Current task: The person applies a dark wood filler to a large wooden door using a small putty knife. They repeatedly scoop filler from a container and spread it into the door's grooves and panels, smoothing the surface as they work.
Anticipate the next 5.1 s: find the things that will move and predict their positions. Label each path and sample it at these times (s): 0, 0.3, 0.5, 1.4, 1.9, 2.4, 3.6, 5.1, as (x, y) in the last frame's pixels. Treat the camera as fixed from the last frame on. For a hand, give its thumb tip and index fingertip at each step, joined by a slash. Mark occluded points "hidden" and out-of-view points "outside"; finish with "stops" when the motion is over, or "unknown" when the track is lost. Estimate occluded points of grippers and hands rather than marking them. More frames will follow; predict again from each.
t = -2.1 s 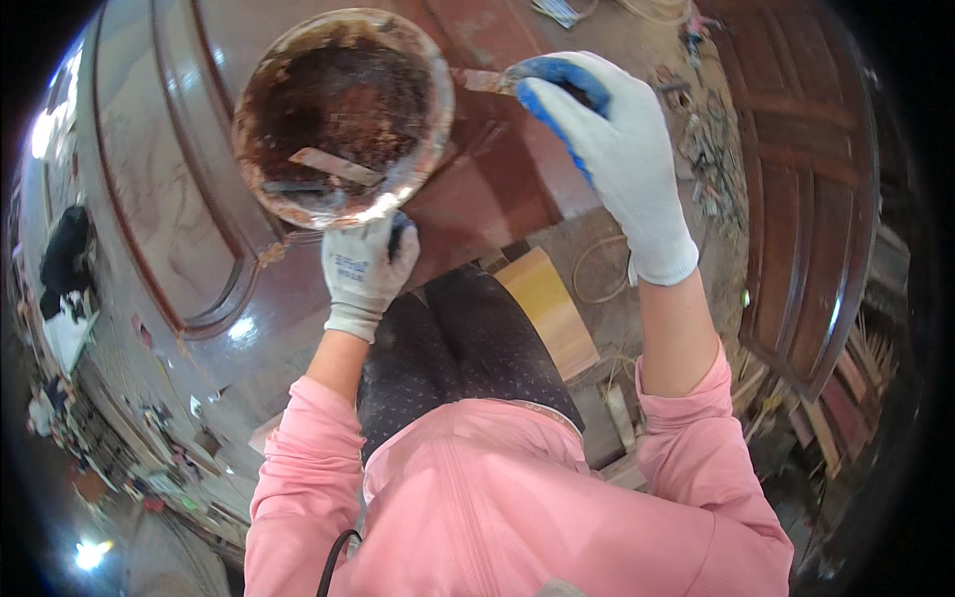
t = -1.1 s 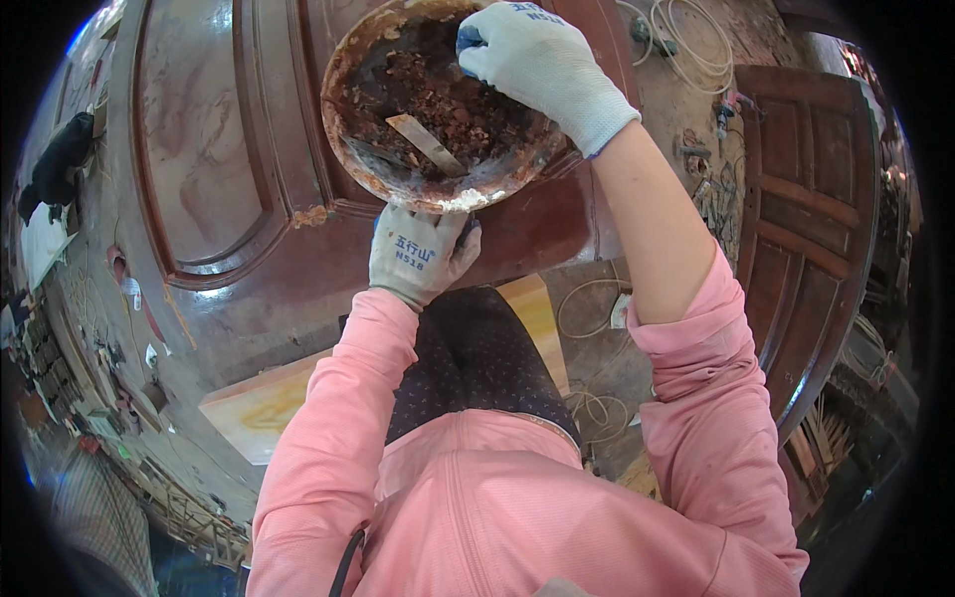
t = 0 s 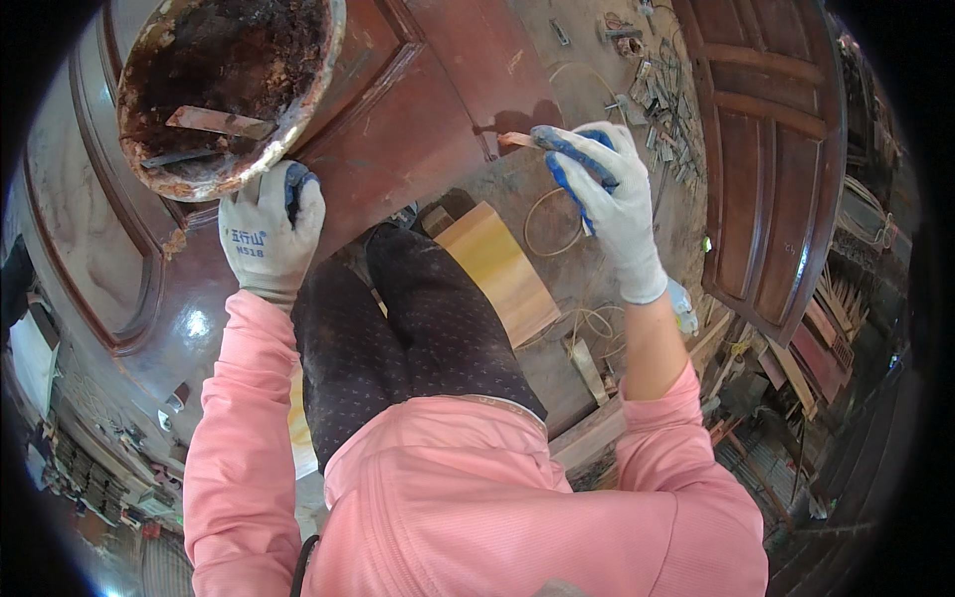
small putty knife: (521, 140) (508, 144) (500, 150) (474, 95) (493, 121) (502, 133) (451, 52) (443, 29)
right hand: (552, 165)/(542, 133) (552, 161)/(534, 139) (542, 163)/(523, 145) (520, 107)/(494, 86) (527, 128)/(504, 112) (536, 144)/(511, 128) (494, 67)/(469, 44) (483, 44)/(463, 25)

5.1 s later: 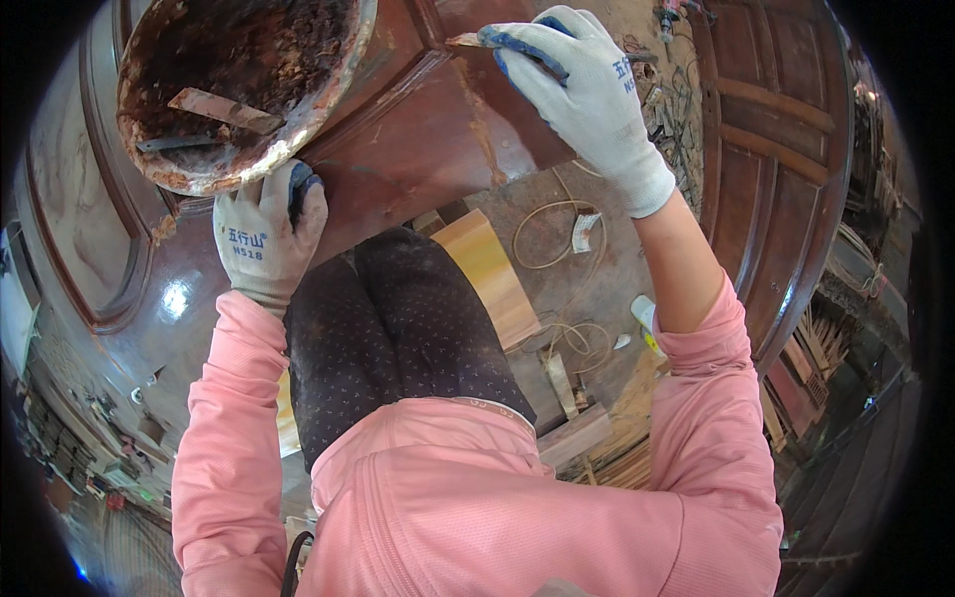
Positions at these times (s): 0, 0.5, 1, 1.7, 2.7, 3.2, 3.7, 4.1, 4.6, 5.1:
round bowl of dark wood filler: (245, 78) (248, 75) (239, 71) (203, 47) stops
small putty knife: (472, 40) (468, 51) (440, 82) (426, 96) (431, 89) (440, 96) (430, 67) (423, 81) stops
left hand: (310, 187)/(291, 159) (316, 186)/(297, 159) (310, 181)/(287, 156) (312, 157)/(305, 113) unknown
right hand: (510, 62)/(493, 39) (492, 82)/(486, 54) (468, 109)/(463, 81) (458, 129)/(444, 100) (462, 121)/(440, 91) (476, 127)/(460, 101) (452, 73)/(446, 60) (455, 93)/(443, 74) (447, 97)/(435, 76) (449, 81)/(444, 66)

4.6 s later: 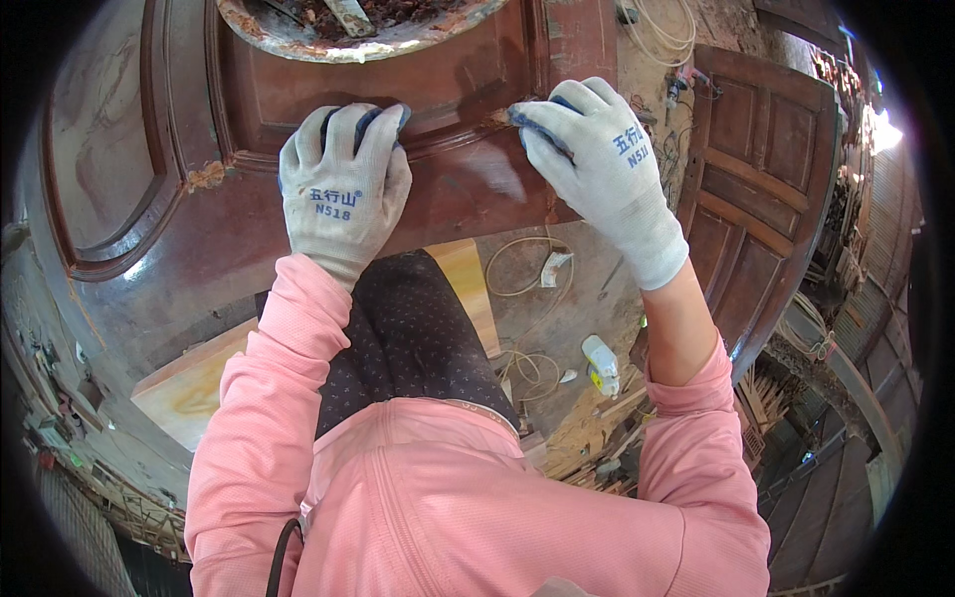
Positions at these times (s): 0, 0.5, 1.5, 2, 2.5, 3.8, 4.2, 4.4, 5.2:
small putty knife: (506, 116) (511, 114) (566, 97) (586, 94) (561, 85) (550, 120) (552, 102) stops
left hand: (390, 152)/(398, 109) (390, 152)/(398, 109) (406, 160)/(417, 127) (408, 158)/(410, 132) (410, 158)/(409, 131) (403, 159)/(403, 127) (404, 157)/(400, 128) (402, 157)/(403, 126) (412, 153)/(406, 131)
right hand: (529, 139)/(522, 117) (538, 127)/(534, 111) (595, 108)/(582, 89) (609, 125)/(604, 94) (587, 107)/(575, 83) (546, 162)/(553, 146) (561, 143)/(564, 116) (568, 133)/(564, 108) (579, 129)/(570, 109)

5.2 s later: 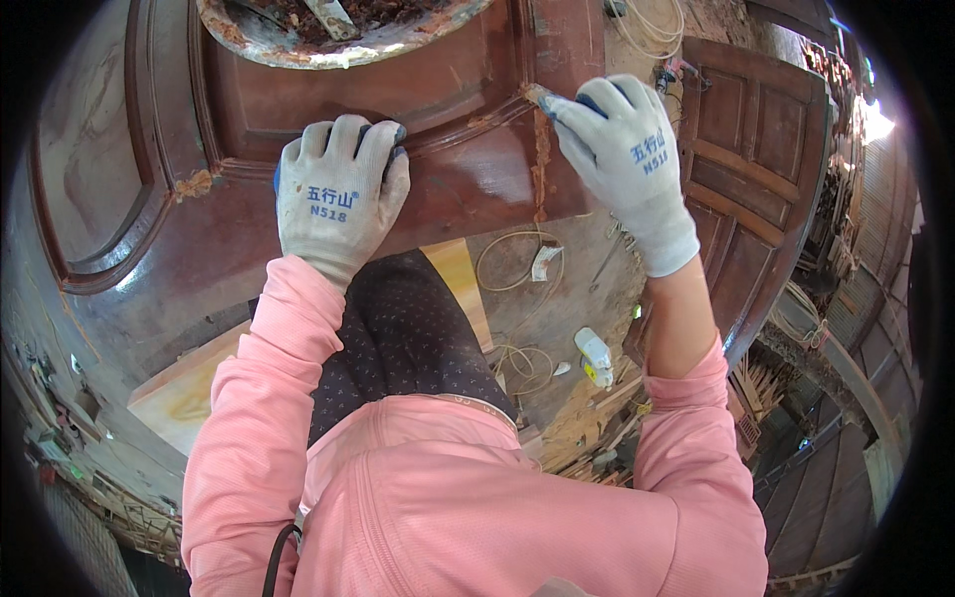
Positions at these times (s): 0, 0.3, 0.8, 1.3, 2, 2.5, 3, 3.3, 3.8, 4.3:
small putty knife: (539, 97) (549, 113) (529, 69) (525, 80) (548, 93) (545, 86) (541, 79) (539, 75) (538, 101) (542, 75)
left hand: (395, 155)/(389, 132) (394, 157)/(390, 129) (395, 150)/(388, 129) (396, 149)/(392, 124) (397, 148)/(392, 125) (381, 144)/(378, 116) (389, 140)/(382, 120) stops
right hand: (564, 126)/(554, 106) (561, 152)/(561, 135) (561, 89)/(557, 74) (561, 94)/(558, 86) (572, 115)/(558, 92) (515, 60)/(521, 52) (519, 62)/(522, 53) (570, 91)/(565, 75) (551, 136)/(551, 113) (562, 103)/(554, 79)

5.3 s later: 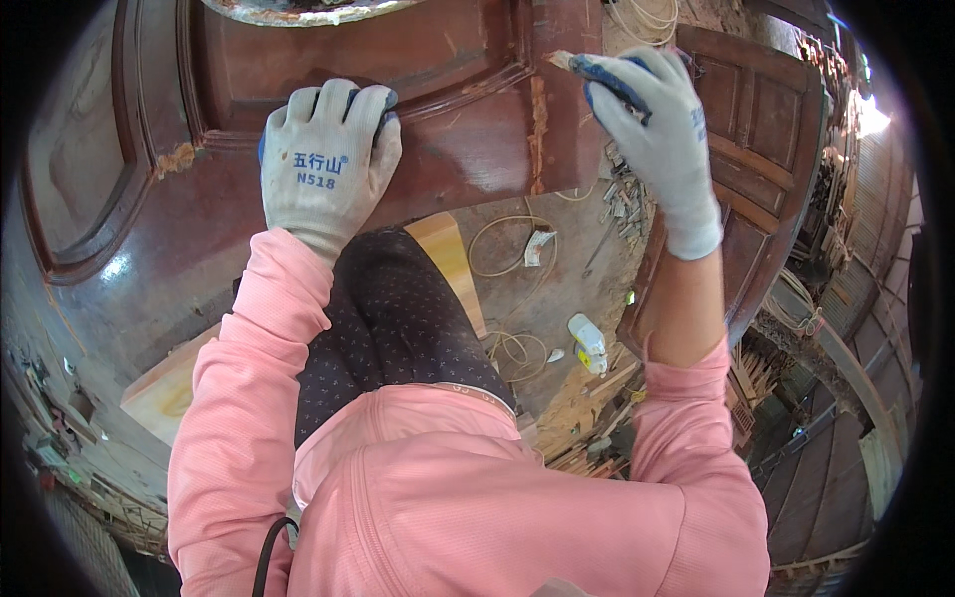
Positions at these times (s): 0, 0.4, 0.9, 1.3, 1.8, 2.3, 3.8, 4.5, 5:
small putty knife: (564, 61) (539, 78) (546, 71) (539, 82) (555, 78) (548, 69) (551, 40) (556, 34) (570, 170)
right hand: (591, 80)/(580, 56) (550, 108)/(550, 86) (554, 101)/(557, 77) (554, 106)/(555, 84) (559, 114)/(560, 88) (556, 105)/(559, 79) (580, 56)/(574, 42) (596, 60)/(578, 32) (594, 206)/(587, 178)

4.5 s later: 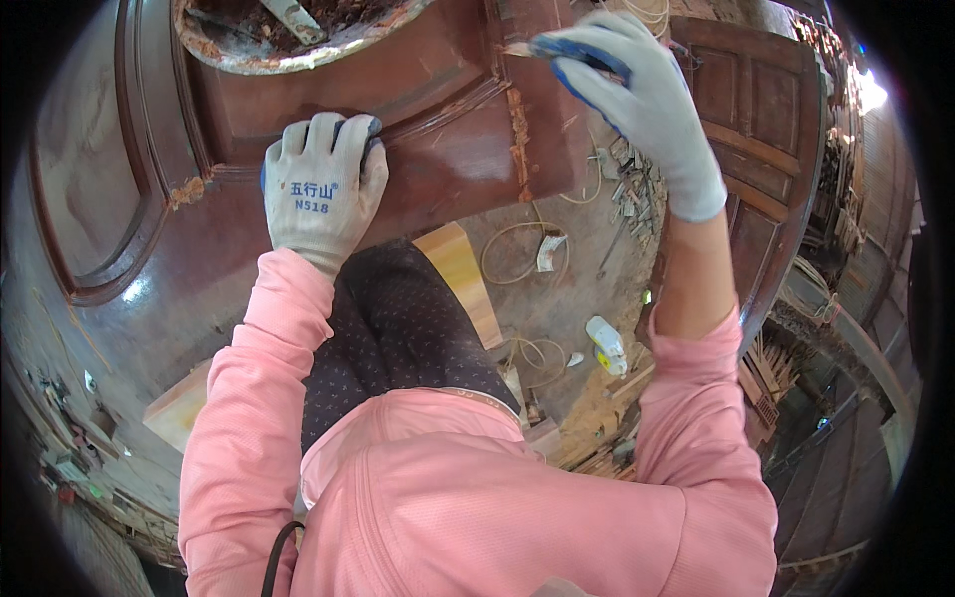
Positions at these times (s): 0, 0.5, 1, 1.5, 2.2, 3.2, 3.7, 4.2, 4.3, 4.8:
round bowl of dark wood filler: (298, 18) (298, 18) (298, 18) (298, 18) (298, 18) (261, 57) (362, 16) outside (326, 4) (362, 43)
small putty knife: (521, 49) (553, 181) (634, 251) (682, 135) outside hidden hidden hidden hidden hidden
left hand: (370, 148)/(365, 124) (359, 155)/(355, 132) (365, 158)/(357, 133) (369, 161)/(361, 137) (367, 174)/(353, 148) (305, 146)/(304, 136) (430, 86)/(400, 84) (409, 16)/(368, 48) (419, 27)/(383, 47) (456, 63)/(427, 77)
right hand: (563, 69)/(542, 44) (580, 213)/(572, 187) (657, 251)/(654, 225) (756, 170)/(747, 144) (756, 5)/outside unknown

